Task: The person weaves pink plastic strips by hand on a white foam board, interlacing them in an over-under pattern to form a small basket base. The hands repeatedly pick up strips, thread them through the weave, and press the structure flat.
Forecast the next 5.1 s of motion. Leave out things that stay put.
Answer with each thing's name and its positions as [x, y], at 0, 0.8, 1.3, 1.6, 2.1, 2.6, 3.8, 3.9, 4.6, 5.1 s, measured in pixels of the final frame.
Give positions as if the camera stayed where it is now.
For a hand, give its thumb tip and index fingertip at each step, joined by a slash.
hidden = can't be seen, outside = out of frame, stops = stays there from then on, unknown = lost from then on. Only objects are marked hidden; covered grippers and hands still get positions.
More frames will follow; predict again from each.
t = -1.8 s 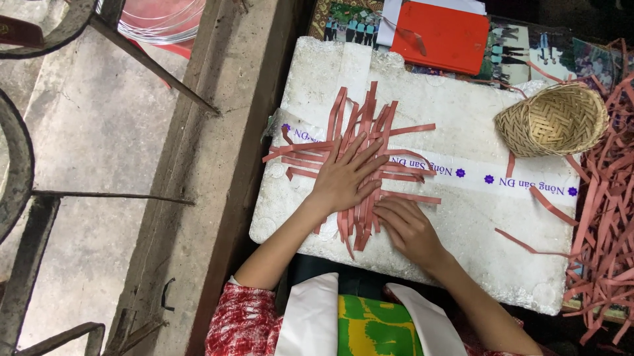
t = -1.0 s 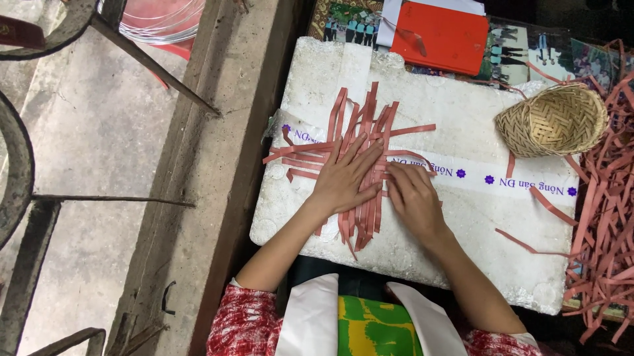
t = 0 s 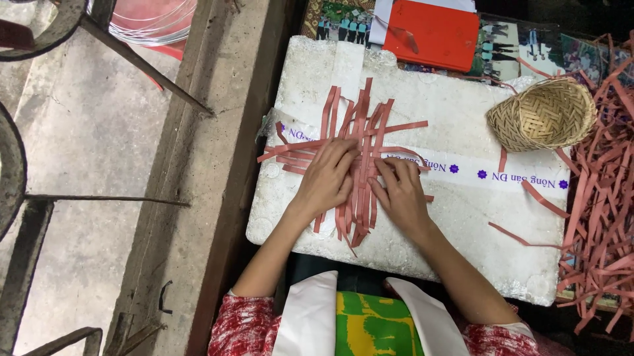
left hand: [345, 174]/[359, 153] [338, 171]/[347, 156] [331, 172]/[344, 152] [338, 180]/[342, 158] [338, 178]/[343, 158] [337, 170]/[341, 160] [341, 170]/[348, 147] [341, 170]/[347, 148] [334, 166]/[345, 152] [339, 170]/[346, 146]
right hand: [370, 179]/[376, 164] [370, 179]/[376, 164] [370, 179]/[376, 164] [370, 180]/[376, 164] [369, 178]/[374, 164] [380, 178]/[376, 167] [378, 170]/[378, 146] [378, 170]/[378, 146] [377, 170]/[376, 154] [383, 169]/[381, 143]

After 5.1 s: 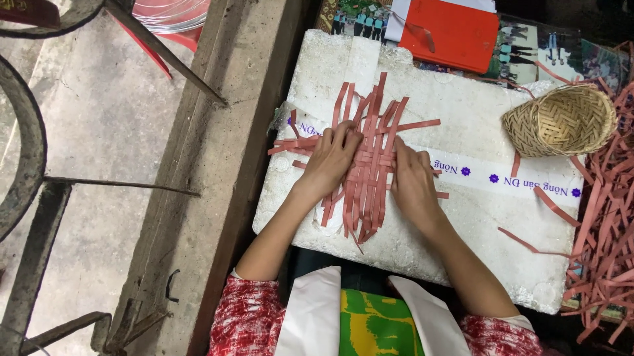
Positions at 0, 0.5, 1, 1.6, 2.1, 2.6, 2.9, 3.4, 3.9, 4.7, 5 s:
left hand: [350, 167]/[357, 143] [351, 167]/[357, 137] [351, 167]/[358, 140] [351, 166]/[356, 144] [353, 165]/[358, 142] [325, 156]/[346, 135] [326, 184]/[335, 152] [318, 180]/[332, 151] [316, 174]/[331, 150] [320, 165]/[332, 153] [323, 174]/[333, 147]
right hand: [395, 169]/[395, 142] [397, 163]/[400, 117] [394, 162]/[382, 143] [389, 163]/[380, 148] [387, 165]/[387, 143] [373, 178]/[385, 156] [371, 181]/[379, 161] [372, 188]/[378, 163] [374, 188]/[381, 168] [375, 177]/[383, 169] [381, 180]/[381, 166]

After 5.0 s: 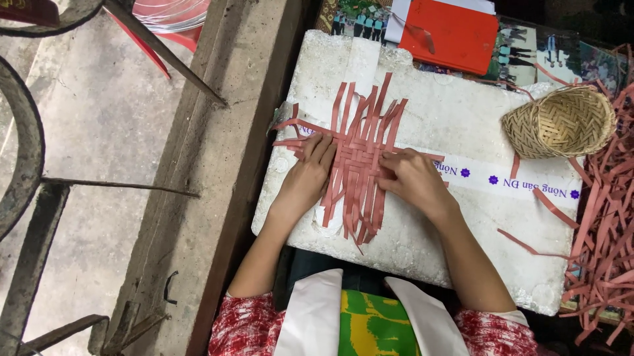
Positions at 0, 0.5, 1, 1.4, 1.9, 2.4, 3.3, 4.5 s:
woven pink strip basket base: [359, 155] [360, 156] [360, 157] [360, 158] [361, 156] [362, 158] [370, 161] [374, 163]
left hand: [323, 175]/[333, 149] [335, 166]/[332, 150] [345, 164]/[328, 152] [344, 165]/[332, 154] [342, 164]/[336, 145] [346, 155]/[346, 139] [359, 162]/[354, 150] [349, 170]/[367, 150]
right hand: [380, 182]/[381, 168] [381, 182]/[389, 157] [378, 181]/[384, 160] [378, 180]/[382, 160] [378, 178]/[381, 159] [381, 180]/[379, 168] [395, 178]/[392, 170] [392, 177]/[389, 151]

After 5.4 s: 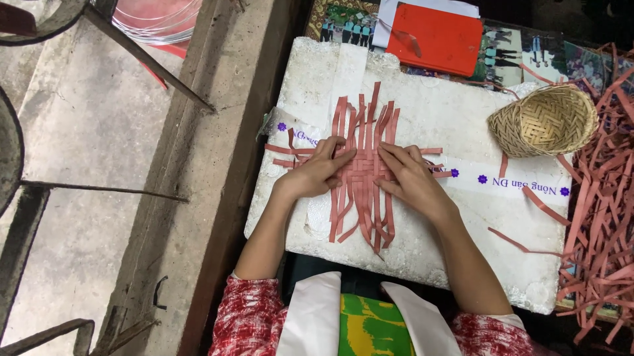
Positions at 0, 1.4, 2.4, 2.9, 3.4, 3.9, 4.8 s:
left hand: [341, 186]/[354, 155] [342, 182]/[354, 144] [343, 148]/[339, 150] [350, 141]/[342, 143] [350, 141]/[344, 144] [351, 140]/[345, 136] [369, 153]/[372, 138]

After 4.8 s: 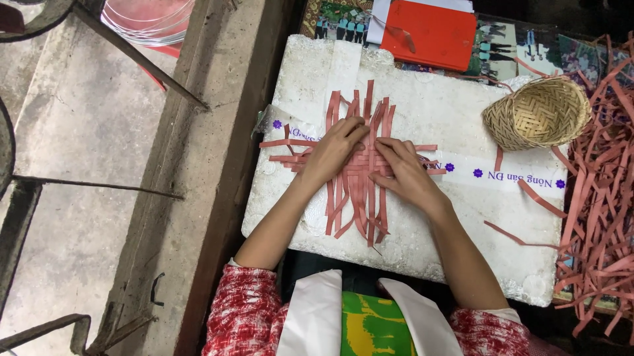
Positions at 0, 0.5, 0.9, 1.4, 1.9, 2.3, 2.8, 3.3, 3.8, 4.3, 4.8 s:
left hand: [365, 148]/[368, 134] [371, 150]/[381, 137] [367, 146]/[381, 135] [365, 145]/[379, 136] [373, 154]/[378, 135] [371, 154]/[378, 135] [372, 154]/[379, 136] [374, 154]/[378, 138] [373, 154]/[379, 136] [374, 153]/[377, 138] [372, 155]/[380, 132]
right hand: [372, 178]/[374, 145] [372, 182]/[375, 146] [369, 186]/[375, 144] [377, 175]/[375, 144] [378, 175]/[378, 159] [394, 186]/[393, 188] [378, 195]/[381, 196] [372, 193]/[379, 200] [380, 192]/[385, 203] stops

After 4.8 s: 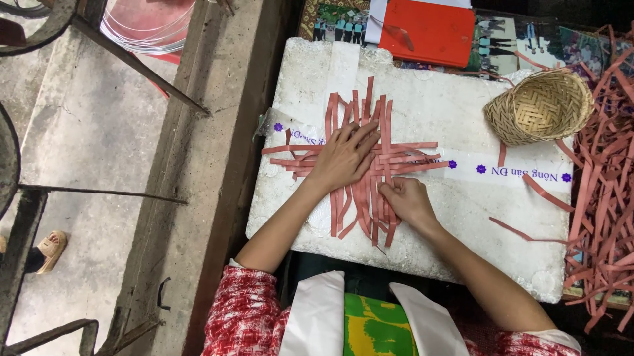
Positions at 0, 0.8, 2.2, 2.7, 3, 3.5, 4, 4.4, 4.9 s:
left hand: [373, 156]/[379, 134] [373, 155]/[375, 144] [373, 171]/[370, 138] [371, 172]/[367, 143] [370, 174]/[369, 141] [369, 181]/[369, 140] [368, 180]/[369, 141] [369, 180]/[369, 139] [369, 181]/[374, 137]
right hand: [384, 188]/[389, 201] [378, 187]/[396, 204] [378, 127]/[381, 126] [380, 127]/[380, 127] [377, 129]/[378, 127] [381, 195]/[381, 163] [377, 197]/[377, 166] [375, 205]/[377, 163] [380, 205]/[377, 165]

